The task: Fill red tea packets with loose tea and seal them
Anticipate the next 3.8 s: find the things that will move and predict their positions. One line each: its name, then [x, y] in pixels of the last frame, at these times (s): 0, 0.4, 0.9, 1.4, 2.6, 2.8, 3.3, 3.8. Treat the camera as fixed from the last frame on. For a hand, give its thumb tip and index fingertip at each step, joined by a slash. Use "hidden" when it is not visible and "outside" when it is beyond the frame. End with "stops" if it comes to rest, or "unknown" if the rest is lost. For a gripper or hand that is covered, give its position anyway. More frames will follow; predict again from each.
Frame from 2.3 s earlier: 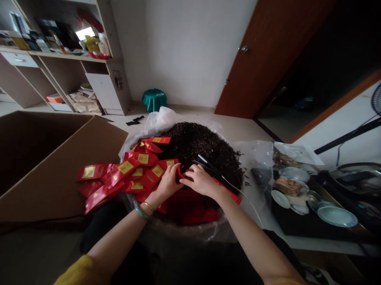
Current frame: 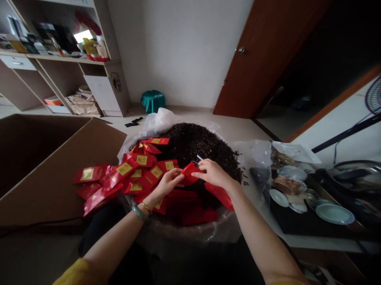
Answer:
red tea packet: [189, 175] [188, 175] [188, 173] [181, 177] [182, 175] [186, 178] [187, 178] [186, 175]
left hand: [184, 175]/[184, 173] [184, 174]/[184, 173] [185, 176]/[184, 171] [179, 171]/[179, 170] [189, 182]/[185, 177] [190, 184]/[185, 178] [192, 184]/[186, 178] [192, 180]/[186, 175]
right hand: [192, 173]/[197, 176] [191, 173]/[194, 176] [192, 173]/[196, 176] [186, 172]/[187, 173] [187, 175]/[191, 172] [189, 182]/[191, 180] [191, 181]/[196, 180] [189, 178]/[189, 174]

